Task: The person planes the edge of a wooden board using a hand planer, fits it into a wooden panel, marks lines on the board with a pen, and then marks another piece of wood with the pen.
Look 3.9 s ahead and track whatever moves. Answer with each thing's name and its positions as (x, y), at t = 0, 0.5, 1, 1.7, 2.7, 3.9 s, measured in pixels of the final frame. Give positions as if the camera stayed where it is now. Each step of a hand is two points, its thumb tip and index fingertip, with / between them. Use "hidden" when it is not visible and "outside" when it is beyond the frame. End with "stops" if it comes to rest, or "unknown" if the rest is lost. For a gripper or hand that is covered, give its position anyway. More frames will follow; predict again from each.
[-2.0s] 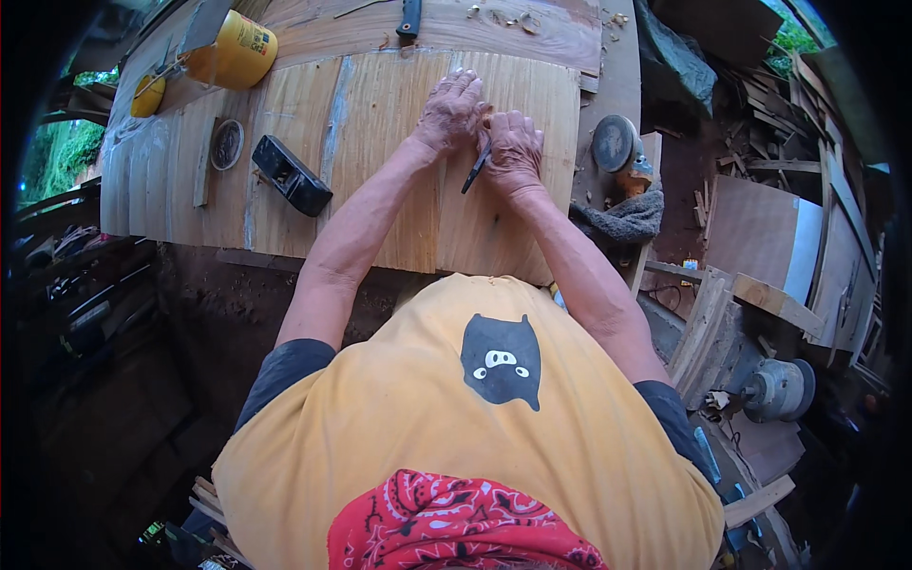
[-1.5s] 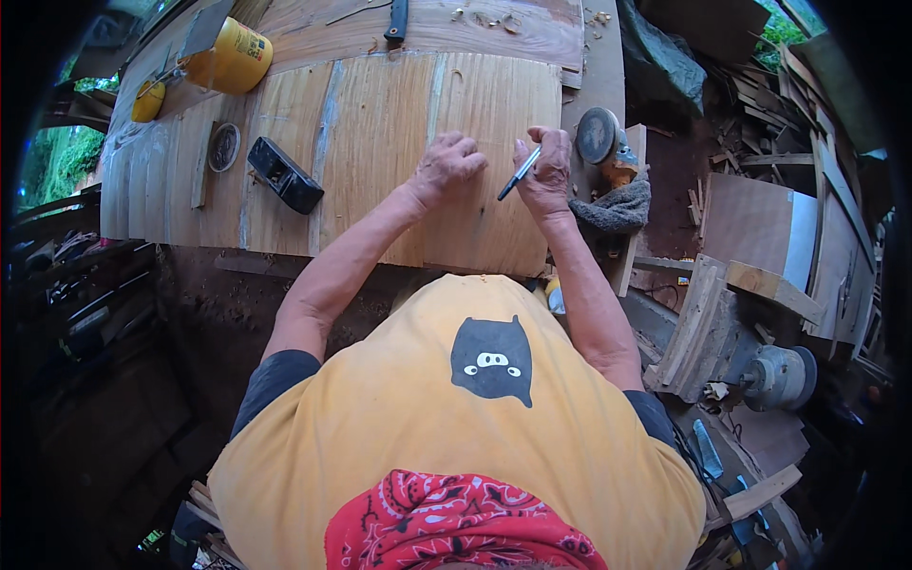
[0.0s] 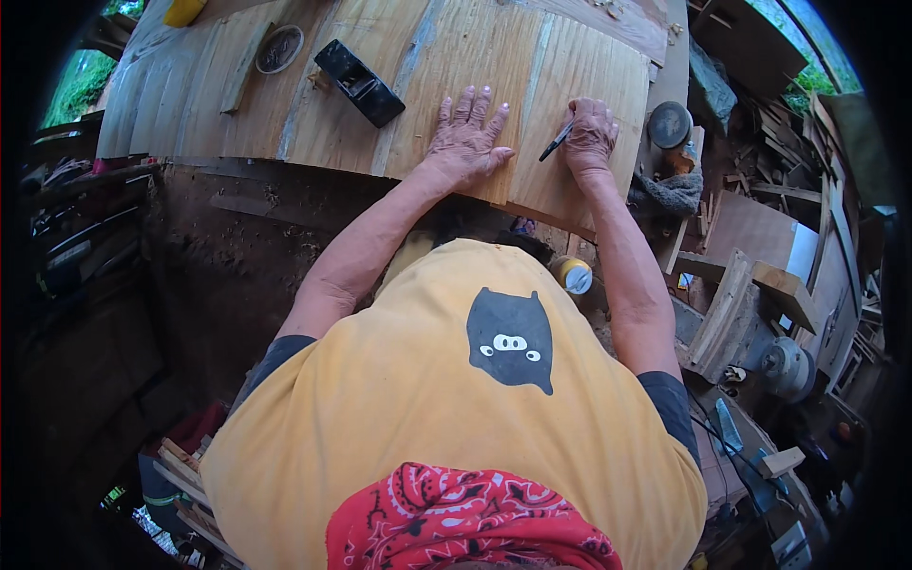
light wooden board: (577, 121) (577, 121) (577, 121) (583, 122) (574, 131) (574, 140)
black and silver pen: (557, 140) (559, 141) (554, 143) (591, 146) (598, 177) (592, 189)
left hand: (507, 145)/(504, 101) (525, 138)/(523, 91) (537, 124)/(539, 87) (530, 123)/(533, 87) (521, 153)/(523, 105) unknown
right hand: (568, 106)/(572, 101) (569, 108)/(573, 102) (569, 107)/(572, 105) (596, 124)/(619, 118) (601, 152)/(618, 164) (598, 161)/(618, 172)

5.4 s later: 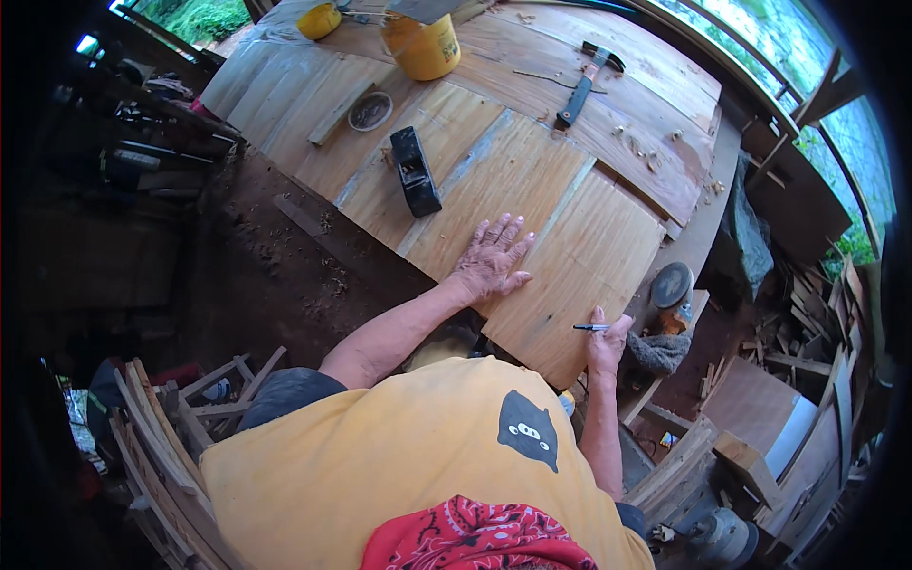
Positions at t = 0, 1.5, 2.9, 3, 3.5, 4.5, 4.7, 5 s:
black and silver pen: (593, 328) (476, 417) (536, 411) (573, 392) (566, 396) (579, 362) (577, 352) (587, 344)
left hand: (526, 273)/(529, 230) (550, 353)/(581, 335) (522, 280)/(541, 260) (537, 291)/(556, 271) (534, 281)/(551, 253) stops
right hand: (596, 306)/(615, 311) (484, 426)/(486, 434) (554, 402)/(554, 412) (591, 382)/(592, 393) (591, 381)/(579, 382) (590, 349)/(591, 364) (594, 341)/(599, 357) (598, 335)/(606, 352)

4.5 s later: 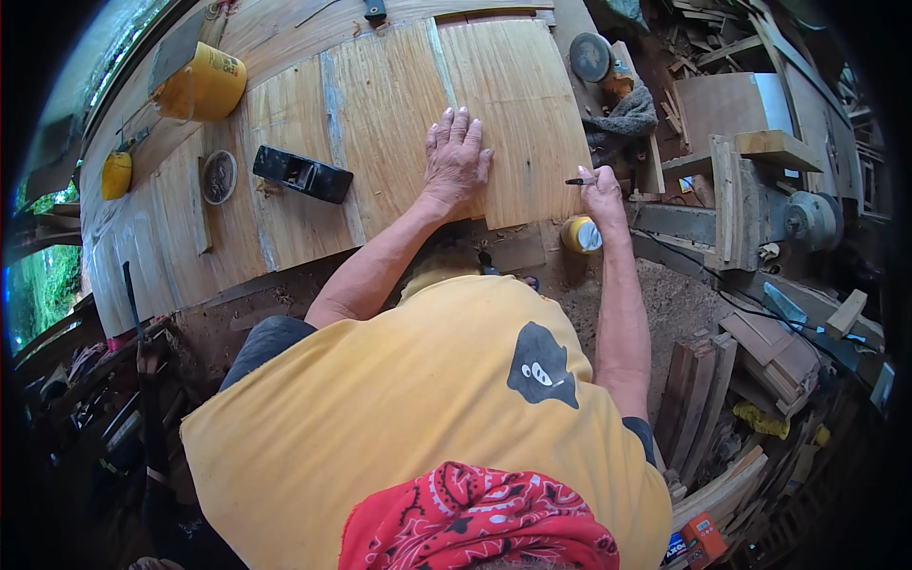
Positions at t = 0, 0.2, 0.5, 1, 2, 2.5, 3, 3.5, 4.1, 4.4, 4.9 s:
light wooden board: (519, 118) (519, 120) (518, 118) (553, 133) (713, 404) (762, 337) (789, 326) (809, 279) (812, 200) (807, 174) (794, 155)
black and silver pen: (581, 181) (572, 175) (573, 161) (596, 207) (658, 430) (737, 370) (775, 360) (809, 313) (805, 286) (822, 241) (829, 211)
left hand: (486, 148)/(476, 116) (488, 150)/(476, 116) (490, 150)/(478, 116) (500, 154)/(471, 112) (734, 388)/(727, 382) (754, 329)/(753, 324) (784, 318)/(782, 314) (803, 277)/(801, 276) (809, 199)/(808, 200) (806, 176)/(803, 174) (800, 161)/(795, 154)
right hand: (579, 162)/(591, 173) (576, 154)/(592, 162) (574, 146)/(593, 154) (606, 182)/(608, 205) (677, 417)/(674, 399) (746, 359)/(738, 359) (781, 349)/(774, 354) (815, 301)/(808, 305) (805, 274)/(800, 277) (824, 230)/(818, 232) (832, 200)/(824, 197)

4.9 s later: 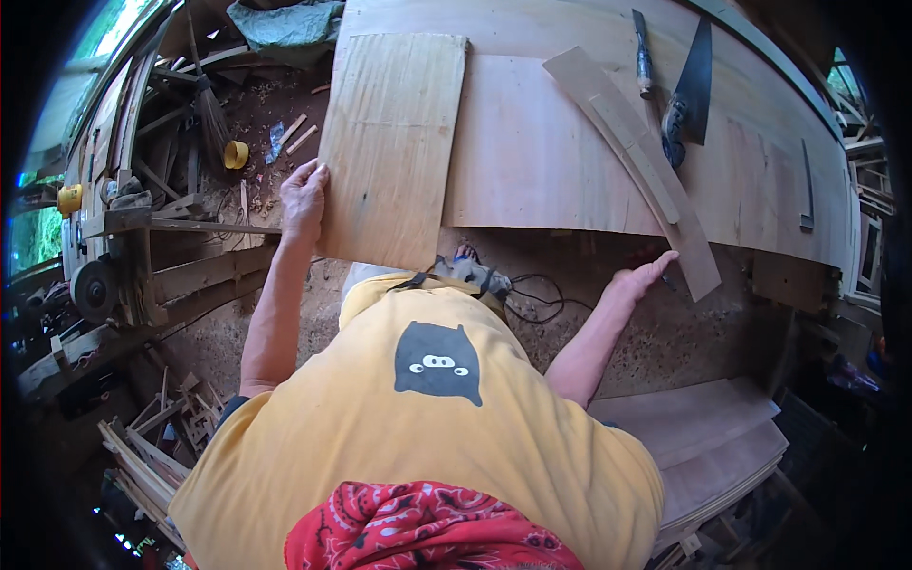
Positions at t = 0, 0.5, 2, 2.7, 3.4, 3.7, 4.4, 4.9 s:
black and silver pen: (665, 281) (694, 299) (416, 170) (497, 184) (507, 163) (550, 182) (535, 168) (452, 257)
plywood straightedge guide with a raised strip: (637, 164) (657, 180) (413, 41) (439, 29) (370, 36) (468, 35) (449, 25) (380, 114)
left hand: (326, 162)/(326, 152) (386, 119)/(367, 90) (392, 14)/(436, 25) (344, 16)/outside (353, 29)/(377, 7) (390, 8)/outside outside (374, 96)/(359, 77)
right hand: (678, 250)/(658, 242) (709, 254)/(693, 250) (365, 135)/(412, 131) (394, 92)/(445, 92) (427, 73)/(452, 78) (483, 76)/(489, 95) (455, 61)/(468, 88) (417, 214)/(446, 208)

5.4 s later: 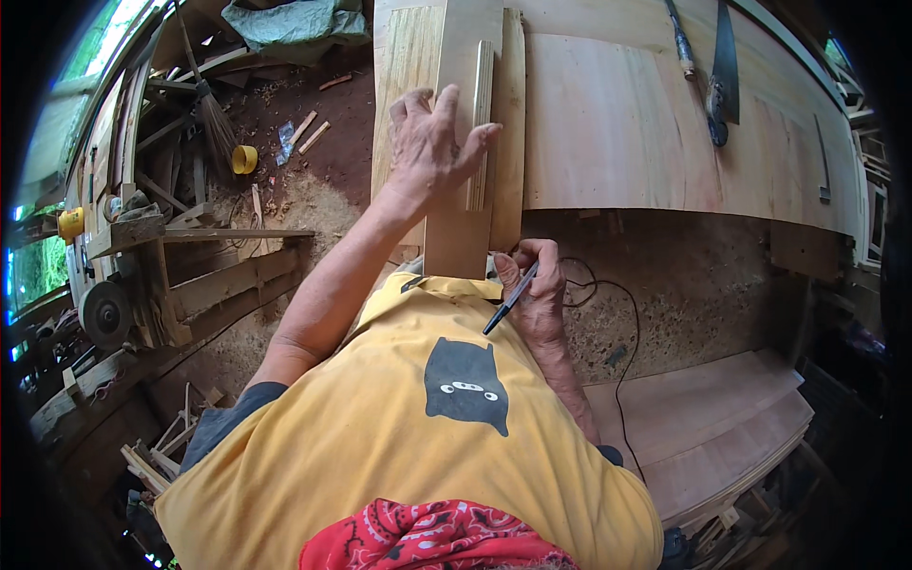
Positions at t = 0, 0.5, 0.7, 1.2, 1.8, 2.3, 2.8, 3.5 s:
black and silver pen: (512, 298) (519, 304) (521, 306) (517, 307) (507, 296) (563, 303) (515, 302) (529, 289)
plywood straightedge guide with a raised strip: (465, 135) (471, 138) (476, 140) (459, 138) (493, 130) (479, 124) (476, 131) (466, 101)
left hand: (492, 132)/(446, 81) (484, 68)/(449, 37) (485, 70)/(458, 34) (446, 58)/(415, 28) (513, 128)/(500, 82) (493, 107)/(480, 75) (536, 117)/(520, 59) (488, 100)/(483, 57)
right hand: (490, 255)/(522, 245) (487, 267)/(491, 277) (489, 267)/(491, 279) (483, 267)/(489, 276) (504, 255)/(493, 269) (519, 251)/(510, 264) (494, 254)/(506, 267) (509, 246)/(514, 259)

